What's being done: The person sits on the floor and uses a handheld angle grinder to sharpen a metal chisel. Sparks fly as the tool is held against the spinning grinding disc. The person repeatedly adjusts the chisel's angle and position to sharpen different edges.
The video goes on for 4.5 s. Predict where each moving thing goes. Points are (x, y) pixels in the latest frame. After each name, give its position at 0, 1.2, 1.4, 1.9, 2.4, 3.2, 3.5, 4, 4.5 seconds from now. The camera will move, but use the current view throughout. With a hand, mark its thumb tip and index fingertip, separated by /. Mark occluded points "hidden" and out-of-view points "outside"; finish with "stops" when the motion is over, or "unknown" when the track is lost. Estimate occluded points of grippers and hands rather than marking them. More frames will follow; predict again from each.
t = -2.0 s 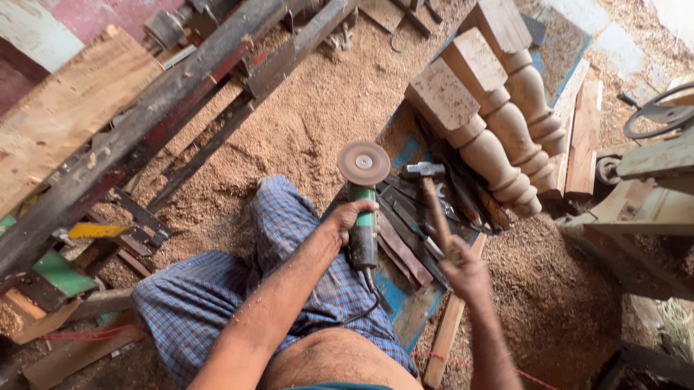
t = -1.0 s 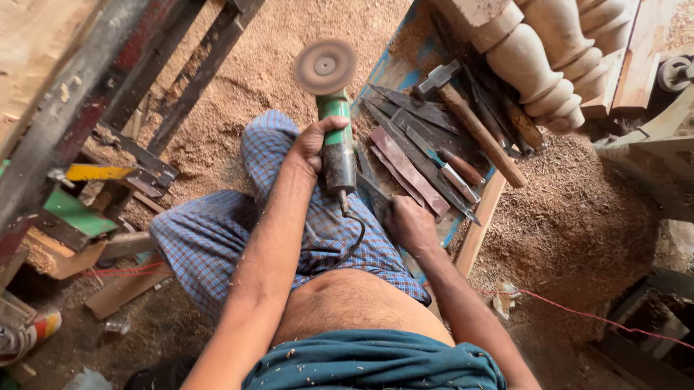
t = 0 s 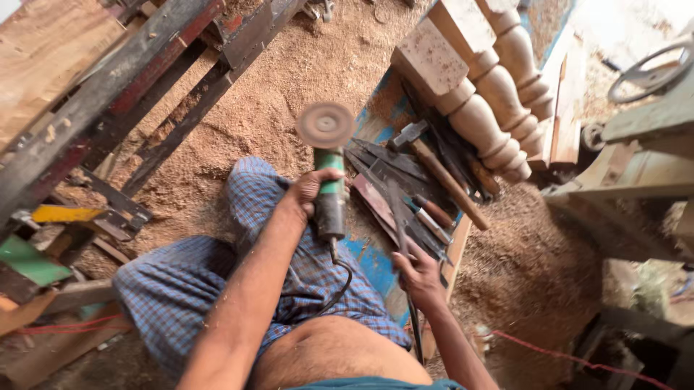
green angle grinder: (329, 170) (359, 184) (361, 182) (364, 180) stops
long flat metal chisel: (406, 260) (444, 193) (448, 186) (444, 182) (447, 182) (449, 185) (451, 185) (453, 189) (445, 201)
left hand: (341, 172)/(346, 173) (369, 195)/(366, 196) stops
right hand: (397, 257)/(398, 237) (431, 198)/(432, 170) (434, 193)/(436, 165) (430, 188)/(431, 160) (434, 189)/(431, 162) (434, 192)/(435, 164) (436, 194)/(435, 165) (438, 195)/(436, 165) (439, 208)/(445, 179)

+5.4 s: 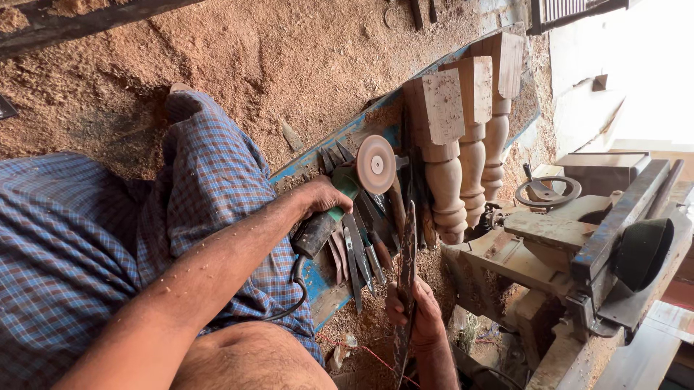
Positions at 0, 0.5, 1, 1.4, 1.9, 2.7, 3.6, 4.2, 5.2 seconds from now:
long flat metal chisel: (406, 290) (424, 261) (427, 260) (426, 261) (427, 261) (416, 262) (417, 262) (418, 256) (361, 304)
right hand: (420, 283)/(398, 285) (407, 255)/(422, 231) (408, 256)/(421, 227) (407, 256)/(421, 226) (408, 257)/(421, 227) (414, 249)/(403, 239) (413, 248)/(401, 243) (412, 254)/(409, 243) (354, 307)/(348, 287)

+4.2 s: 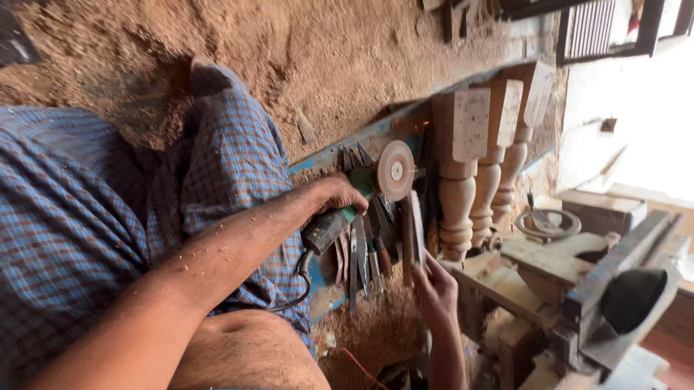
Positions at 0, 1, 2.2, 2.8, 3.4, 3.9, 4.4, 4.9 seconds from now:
long flat metal chisel: (422, 269) (359, 308) (376, 282) (394, 266) (391, 272) (371, 297) (426, 288) (366, 267)
right hand: (417, 266)/(414, 254) (353, 310)/(348, 289) (377, 275)/(388, 255) (383, 254)/(398, 236) (383, 263)/(395, 245) (391, 285)/(367, 268) (447, 292)/(437, 279) (375, 292)/(371, 281)

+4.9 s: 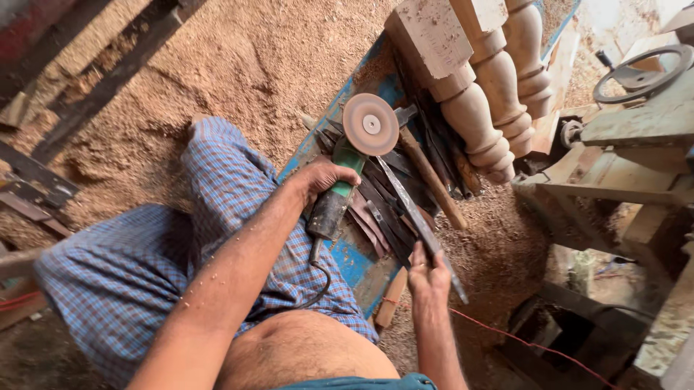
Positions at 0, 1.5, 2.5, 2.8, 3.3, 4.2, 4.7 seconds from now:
long flat metal chisel: (423, 230) (409, 262) (438, 227) (439, 224) (438, 223) (439, 225) (437, 232)
right hand: (443, 251)/(435, 242) (404, 253)/(401, 244) (427, 240)/(432, 205) (429, 237)/(433, 203) (430, 235)/(432, 202) (428, 238)/(432, 204) (429, 240)/(439, 205)

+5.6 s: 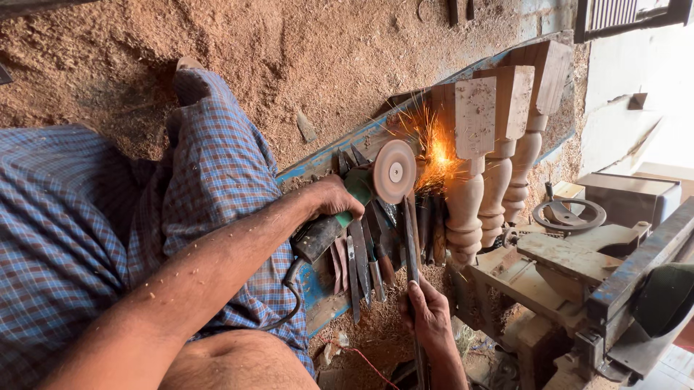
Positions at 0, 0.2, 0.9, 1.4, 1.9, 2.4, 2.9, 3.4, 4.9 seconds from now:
right hand: (412, 284)/(401, 274) (415, 284)/(409, 265) (415, 282)/(411, 262) (415, 280)/(405, 267) (408, 288)/(429, 261) (411, 288)/(430, 261) (414, 290)/(437, 265) (406, 284)/(422, 256) (395, 276)/(411, 253)

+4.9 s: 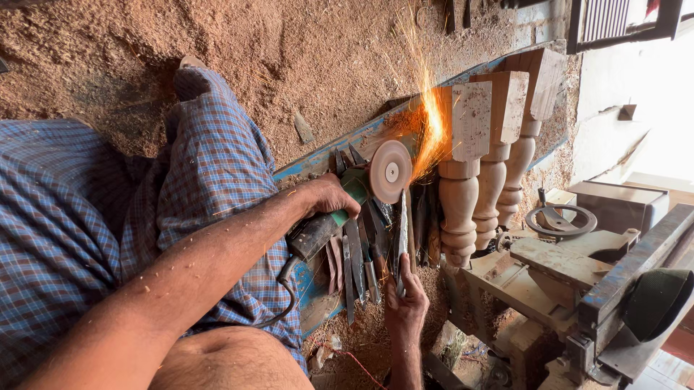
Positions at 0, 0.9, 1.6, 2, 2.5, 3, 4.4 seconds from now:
long flat metal chisel: (401, 275) (400, 294) (382, 300) (397, 281) (396, 262) (392, 272) (381, 302)
right hand: (389, 277)/(405, 254) (397, 297)/(405, 273) (375, 298)/(394, 271) (388, 271)/(409, 251) (380, 258)/(405, 233) (377, 265)/(405, 241) (399, 291)/(384, 268)

